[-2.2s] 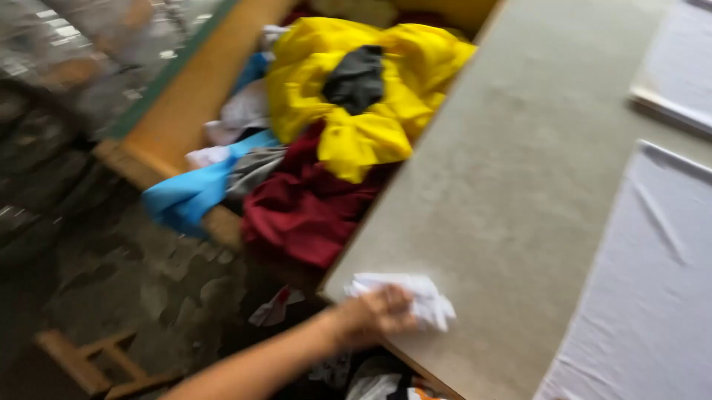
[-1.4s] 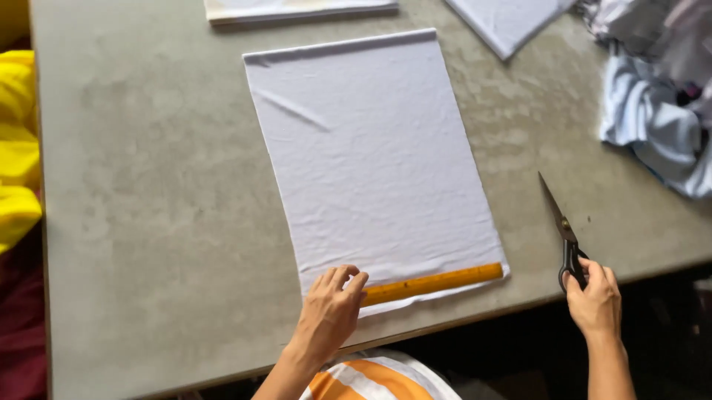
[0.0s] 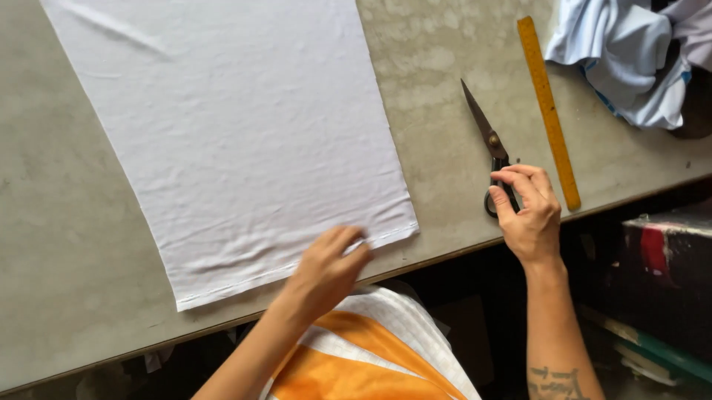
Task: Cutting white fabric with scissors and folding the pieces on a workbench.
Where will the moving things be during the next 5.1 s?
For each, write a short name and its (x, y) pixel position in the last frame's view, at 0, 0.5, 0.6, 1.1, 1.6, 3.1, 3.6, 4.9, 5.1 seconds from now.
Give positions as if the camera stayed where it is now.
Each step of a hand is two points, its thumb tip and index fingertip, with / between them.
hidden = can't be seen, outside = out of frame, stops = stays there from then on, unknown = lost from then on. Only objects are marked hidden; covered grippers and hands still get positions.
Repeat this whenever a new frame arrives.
black-handled scissors: (495, 148) (492, 167) (491, 202) (445, 313) (431, 297) (419, 256) (416, 238) (405, 183) (409, 182)
left hand: (364, 251)/(362, 252) (386, 223)/(383, 226) (395, 236)/(394, 226) (393, 232)/(410, 202) (395, 232)/(397, 188) (396, 237)/(391, 188) (394, 237)/(392, 191) (377, 185)/(370, 118) (378, 187)/(370, 119)
right hand: (497, 185)/(501, 172) (487, 223)/(494, 212) (482, 245)/(487, 248) (464, 371)/(461, 362) (435, 351)/(447, 353) (429, 312)/(429, 310) (427, 295)/(429, 294) (411, 239)/(424, 248) (423, 245)/(424, 249)

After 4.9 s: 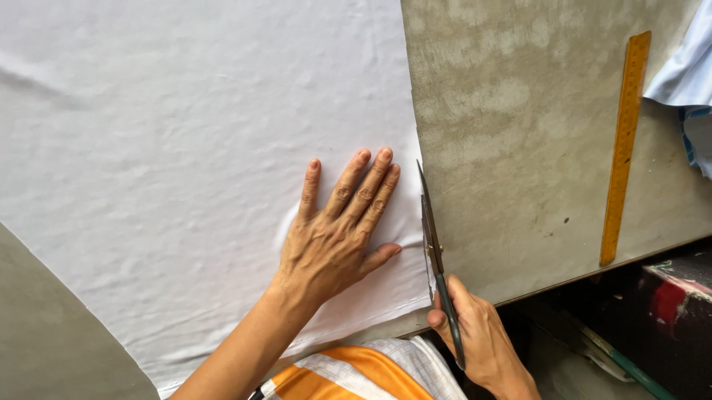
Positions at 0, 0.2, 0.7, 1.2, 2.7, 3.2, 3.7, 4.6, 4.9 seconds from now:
white fabric sheet: (217, 144) (217, 144) (217, 144) (217, 144) (268, 139) (275, 306) (262, 294) (262, 248) (255, 240)
black-handled scissors: (434, 253) (438, 249) (435, 234) (597, 235) (590, 159) stops
left hand: (396, 246)/(397, 169) (396, 246)/(398, 169) (398, 247)/(400, 171) (428, 285)/(445, 215) outside/(178, 399) outside outside (0, 220)/(1, 216) outside
right hand: (430, 308)/(442, 316) (442, 315)/(442, 317) (429, 289)/(445, 296) (546, 301)/(550, 285) (423, 304)/(418, 306) outside (540, 305)/(533, 298) (419, 113)/(423, 106) (430, 111)/(434, 106)

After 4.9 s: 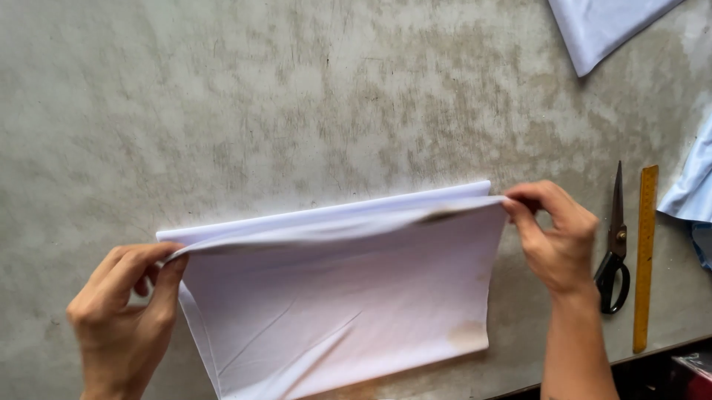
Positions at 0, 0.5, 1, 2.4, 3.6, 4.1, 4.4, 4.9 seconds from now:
white fabric sheet: (345, 289) (358, 263) (247, 263) (270, 289) stops
black-handled scissors: (617, 239) (617, 239) (617, 239) (617, 239) outside outside outside outside
left hand: (180, 253)/(179, 255) (246, 311)/(272, 283) (206, 342)/(168, 316) unknown
right hand: (502, 200)/(506, 197) (487, 251)/(469, 228) (446, 321)/(427, 296) (634, 298)/(640, 284) outside outside outside outside

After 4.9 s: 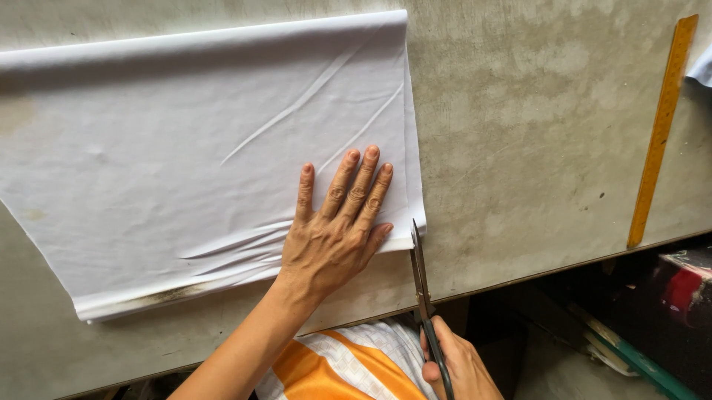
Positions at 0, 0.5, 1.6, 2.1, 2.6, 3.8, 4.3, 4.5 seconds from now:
black-handled scissors: (424, 306) (421, 293) (416, 242) (414, 224) (415, 214) (415, 152) (416, 140) (420, 142)
left hand: (388, 219)/(390, 166) (389, 220)/(390, 168) (389, 223)/(387, 168) (397, 156)/(385, 62) (386, 138)/(384, 42) (391, 144)/(385, 48) (394, 149)/(387, 49) (390, 143)/(384, 48)
right hand: (439, 371)/(428, 353) (420, 342)/(424, 341) (411, 301)/(419, 304) (407, 288)/(418, 290) (415, 284)/(417, 281) (411, 233)/(415, 248) (406, 223)/(421, 241) (414, 214)/(423, 231)

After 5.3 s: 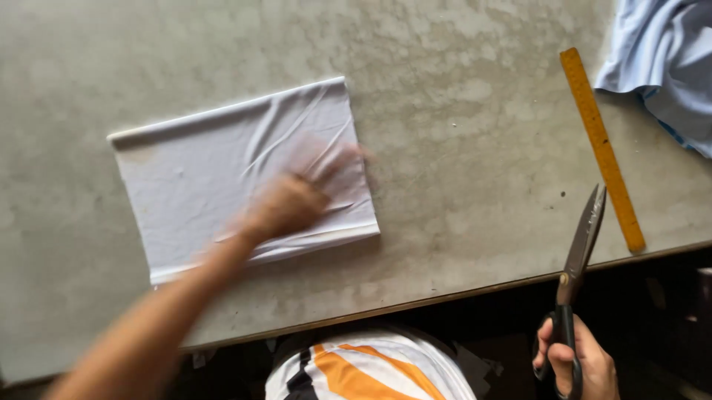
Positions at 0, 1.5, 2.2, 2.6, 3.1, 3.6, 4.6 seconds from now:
white fabric sheet: (247, 180) (199, 210) (206, 243) (206, 243) (217, 260) (224, 266) (232, 264)
black-handled scissors: (568, 283) (333, 338) (336, 329) (338, 334) (337, 327) (341, 329) (341, 323)
left hand: (344, 187)/(361, 168) (287, 249)/(265, 216) (300, 276)/(283, 243) (303, 285)/(291, 252) (310, 304)/(300, 270) (318, 328)/(306, 292) (310, 311)/(300, 275)
right hand: (560, 344)/(541, 340) (373, 375)/(351, 384) (376, 366)/(346, 381) (373, 372)/(353, 384) (368, 369)/(352, 378) (367, 372)/(357, 382) (375, 364)/(353, 375)

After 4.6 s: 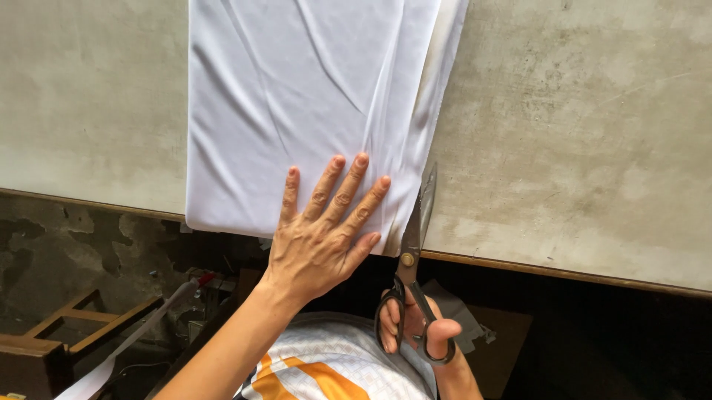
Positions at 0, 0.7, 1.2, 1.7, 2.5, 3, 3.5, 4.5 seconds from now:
white fabric sheet: (311, 128) (319, 128) (321, 139) (322, 144) (323, 164) (321, 144) (324, 113) (331, 31)
black-handled scissors: (408, 259) (411, 251) (417, 252) (428, 242) (442, 234) (483, 229) (485, 269) (461, 288)
left hand: (379, 232)/(387, 181) (394, 191)/(406, 134) (392, 219)/(405, 170) (394, 216)/(404, 167) (404, 210)/(416, 156) (408, 179)/(418, 117) unknown
right hand: (454, 328)/(400, 321) (448, 317)/(404, 315) (458, 320)/(406, 314) (475, 310)/(416, 306) (498, 308)/(425, 302) (520, 306)/(457, 298) (510, 340)/(458, 330) (482, 358)/(438, 347)

